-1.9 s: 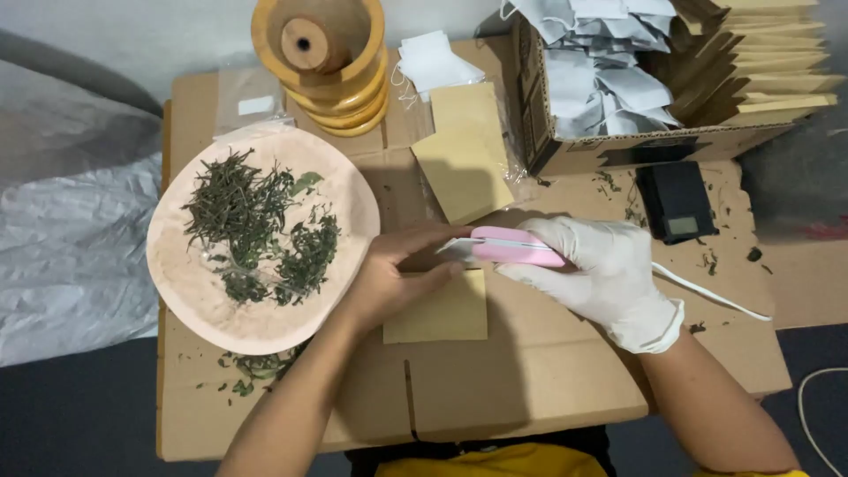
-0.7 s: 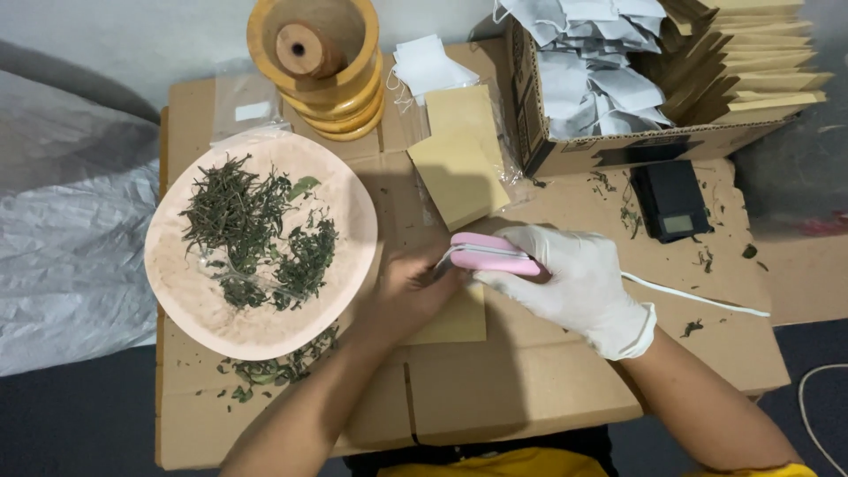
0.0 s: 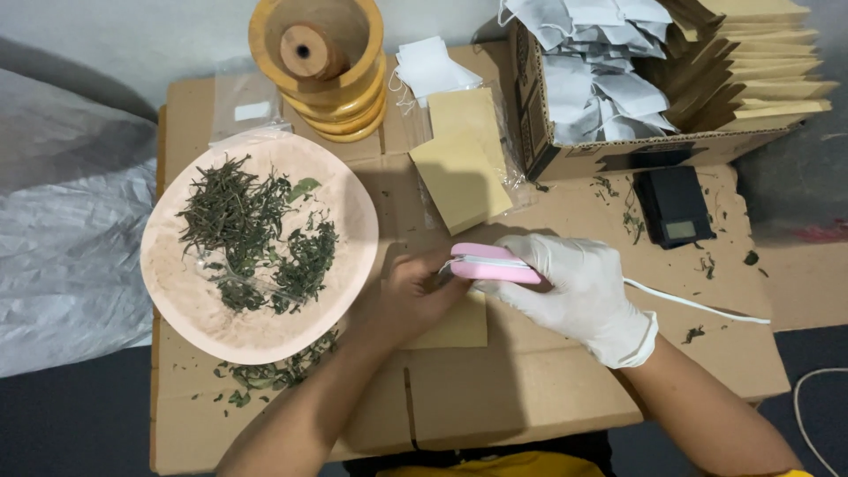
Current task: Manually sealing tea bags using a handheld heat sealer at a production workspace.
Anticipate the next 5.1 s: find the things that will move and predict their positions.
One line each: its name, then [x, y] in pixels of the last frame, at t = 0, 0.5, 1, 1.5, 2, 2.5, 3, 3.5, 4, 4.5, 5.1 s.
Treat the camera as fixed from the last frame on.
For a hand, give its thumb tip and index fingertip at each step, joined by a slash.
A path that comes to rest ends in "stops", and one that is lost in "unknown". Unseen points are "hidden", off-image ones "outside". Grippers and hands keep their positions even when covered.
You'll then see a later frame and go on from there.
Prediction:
pink handheld heat sealer: [496, 264] [493, 278] [509, 265] [549, 228] [495, 269] [495, 272] [496, 280] [493, 275] [506, 277] [513, 264] [493, 271]
white filled tea bag: [452, 266] [447, 282] [474, 291] [467, 274] [468, 289] [468, 289] [466, 297] [464, 293] [455, 285] [451, 277] [462, 288]
left hand: [471, 275]/[473, 277] [477, 283]/[452, 307] [482, 288]/[437, 321] [471, 272]/[472, 279] [471, 275]/[469, 290] [471, 272]/[465, 291] [478, 275]/[459, 300] [470, 274]/[444, 302] [465, 280]/[461, 299] [460, 276]/[464, 271] [462, 283]/[457, 300]
right hand: [492, 281]/[503, 260] [488, 296]/[495, 276] [488, 284]/[493, 264] [533, 252]/[529, 228] [464, 285]/[483, 263] [494, 282]/[506, 270] [475, 291]/[495, 274] [473, 287]/[497, 267] [496, 300]/[509, 274] [485, 284]/[500, 259] [458, 290]/[484, 267]

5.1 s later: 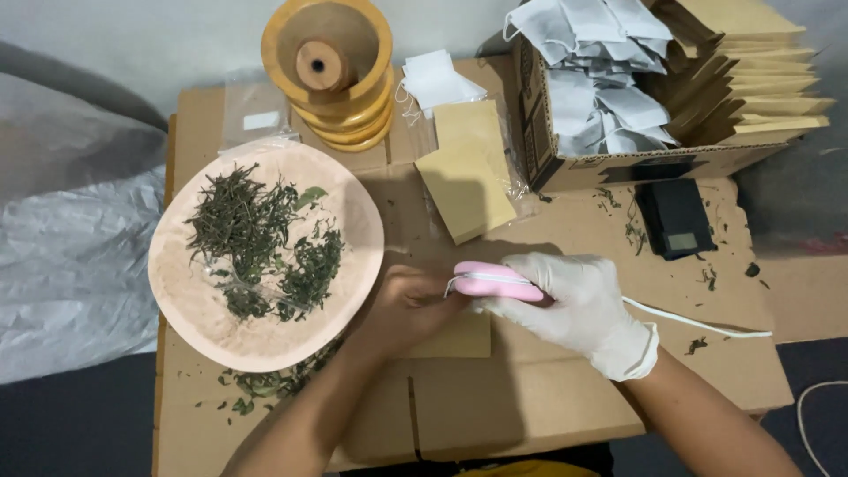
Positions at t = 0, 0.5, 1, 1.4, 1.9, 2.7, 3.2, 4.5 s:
pink handheld heat sealer: [498, 281] [516, 280] [528, 252] [498, 275] [525, 252] [507, 276] [526, 258] [503, 266]
white filled tea bag: [466, 297] [452, 285] [454, 266] [474, 299] [480, 289] [481, 297] [465, 275] [466, 282]
left hand: [467, 292]/[461, 309] [469, 284]/[444, 313] [464, 262]/[467, 256] [471, 287]/[467, 307] [485, 284]/[478, 305] [478, 297]/[482, 288] [483, 275]/[484, 265] [476, 280]/[471, 294]
right hand: [464, 299]/[489, 276] [497, 294]/[510, 282] [509, 284]/[524, 246] [492, 294]/[499, 270] [508, 273]/[509, 247] [496, 294]/[505, 270] [512, 293]/[519, 251] [488, 298]/[493, 267]

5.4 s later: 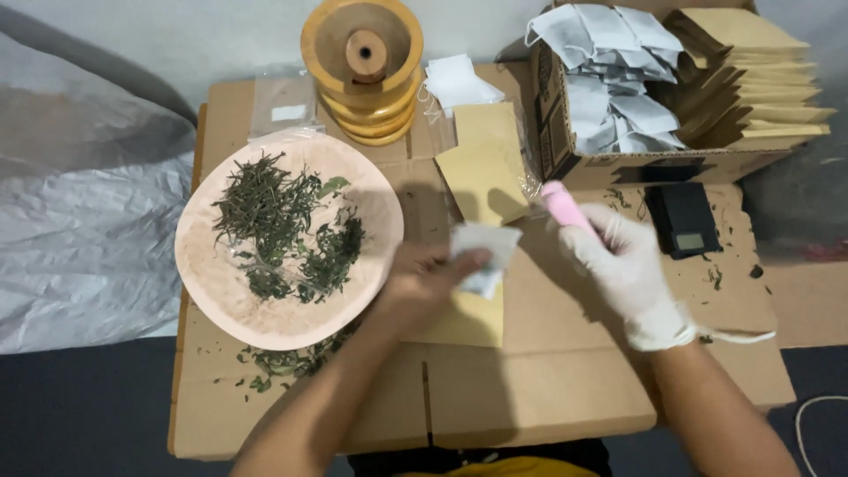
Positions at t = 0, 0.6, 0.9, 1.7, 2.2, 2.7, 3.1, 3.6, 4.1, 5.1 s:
pink handheld heat sealer: [570, 216] [547, 268] [568, 262] stops
white filled tea bag: [482, 257] [485, 255] [493, 261] [541, 217] [550, 202] [542, 217] [541, 226] [545, 243] hidden hidden
brown kraft paper sachet: [458, 317] [458, 317] [458, 317] [479, 295] [486, 214] [480, 212] [493, 221] [513, 244] [510, 244] [492, 230]
left hand: [498, 252]/[478, 283] [485, 266]/[494, 250] [489, 276]/[490, 260] [509, 334]/[475, 264] [522, 242]/[473, 174] [512, 235]/[485, 174] [520, 247]/[506, 188] [531, 276]/[528, 217] [534, 274]/[528, 213] [534, 268]/[499, 193]
right hand: [560, 225]/[552, 224] [515, 270]/[519, 219] [503, 265]/[510, 254] [554, 210]/[557, 206] [581, 198]/[583, 192] [560, 213]/[562, 203] [543, 221]/[540, 212] [553, 224]/[528, 212] [576, 218]/[547, 204] [556, 264]/[530, 215]

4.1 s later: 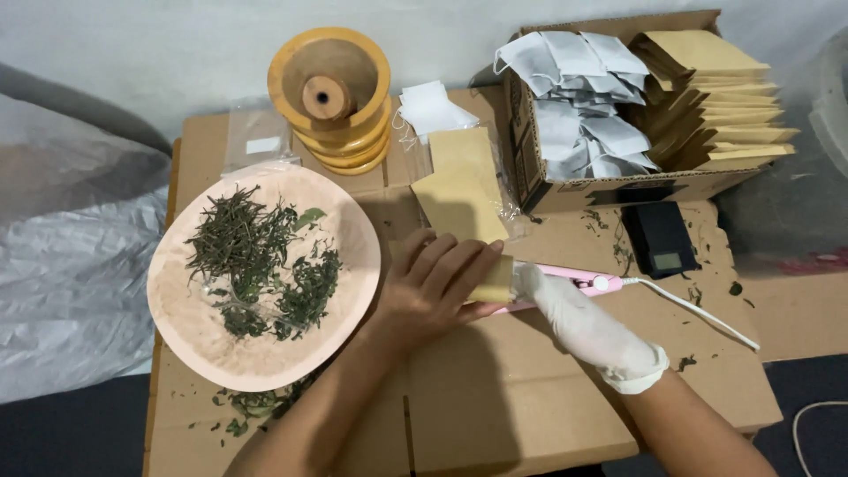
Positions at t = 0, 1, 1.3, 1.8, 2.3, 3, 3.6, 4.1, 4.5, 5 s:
pink handheld heat sealer: [563, 281] [563, 281] [563, 281] [563, 281] [563, 281] [563, 281] [563, 281] [563, 281] [563, 281] [519, 288]
brown kraft paper sachet: [480, 278] [460, 267] [461, 269] [478, 274] [477, 304] [477, 292] [475, 288] [472, 304] [467, 299] [428, 249]
left hand: [506, 307]/[497, 246] [505, 302]/[466, 228] [497, 311]/[463, 231] [480, 280]/[480, 259] [469, 279]/[470, 260] [466, 272]/[464, 241] [470, 267]/[466, 254] [476, 276]/[472, 267] [490, 273]/[486, 267] [404, 218]/[407, 208]
right hand: [546, 249]/[517, 235] [523, 302]/[498, 250] [480, 302]/[507, 244] [504, 279]/[503, 271] [514, 280]/[515, 254] [496, 265]/[499, 241] [491, 270]/[490, 265] [493, 272]/[494, 273] [493, 274]/[497, 277] [513, 319]/[515, 249]

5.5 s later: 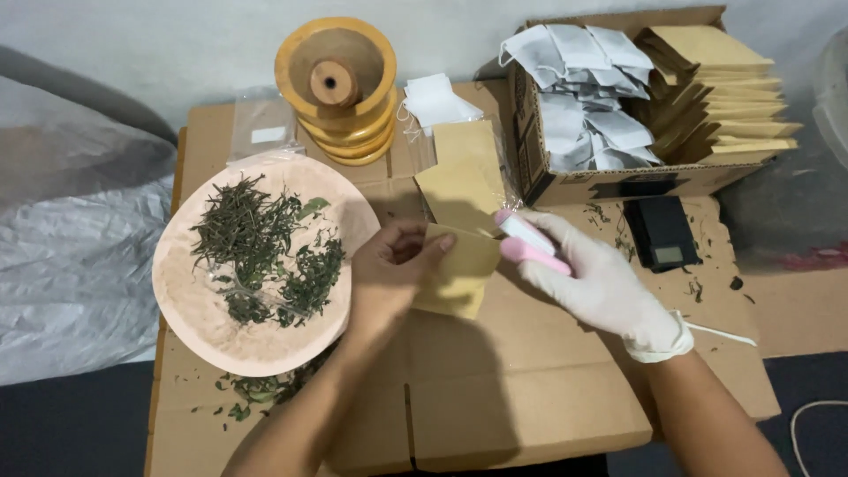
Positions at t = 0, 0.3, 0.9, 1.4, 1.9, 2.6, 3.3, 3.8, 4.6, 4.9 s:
pink handheld heat sealer: [533, 245] [513, 267] [523, 268] [508, 277] [535, 244] [512, 262] [550, 235] [536, 242] [541, 240] [549, 248]
brown kraft paper sachet: [453, 270] [468, 295] [451, 284] [457, 273] [470, 218] [456, 223] [460, 225] [440, 221] [462, 228] [457, 225]
left hand: [451, 240]/[437, 227] [470, 259]/[475, 250] [438, 243]/[443, 240] [448, 251]/[451, 243] [486, 286]/[481, 270] [481, 276]/[488, 283] [487, 280]/[496, 301] [473, 273]/[485, 285] [493, 281]/[495, 307] [489, 285]/[466, 296]
right hand: [521, 277]/[517, 219] [492, 291]/[498, 261] [498, 286]/[506, 264] [486, 308]/[496, 269] [522, 252]/[510, 231] [501, 288]/[499, 280] [533, 246]/[524, 240] [532, 254]/[514, 226] [528, 250]/[519, 254] [523, 252]/[526, 243]

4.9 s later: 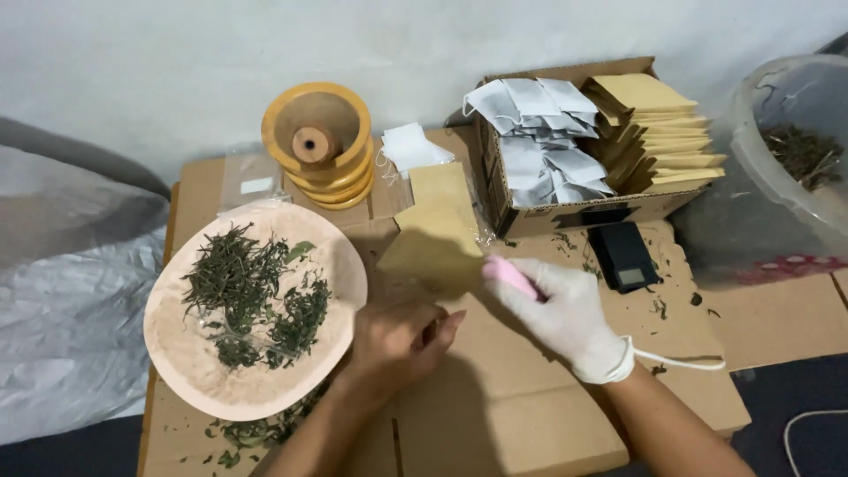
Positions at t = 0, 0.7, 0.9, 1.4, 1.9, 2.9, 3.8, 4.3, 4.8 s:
pink handheld heat sealer: [511, 277] [477, 311] [476, 311] [472, 305] [453, 326] [489, 354] stops
brown kraft paper sachet: [431, 260] [441, 296] [439, 297] [437, 299] [395, 274] [440, 314] [461, 317] [536, 330] [631, 88]
left hand: [460, 314]/[440, 325] [439, 298]/[439, 296] [437, 301]/[440, 304] [429, 306]/[438, 307] [370, 268]/[370, 267] [428, 279]/[431, 285] [458, 282]/[442, 299] [583, 276]/[567, 297] [583, 112]/[593, 116]
right hand: [491, 282]/[494, 273] [461, 311]/[476, 288] [461, 314]/[477, 291] [461, 315]/[474, 294] [444, 340]/[457, 300] [465, 306]/[473, 311] [478, 311]/[480, 294] [597, 330]/[586, 318] [609, 92]/[697, 87]

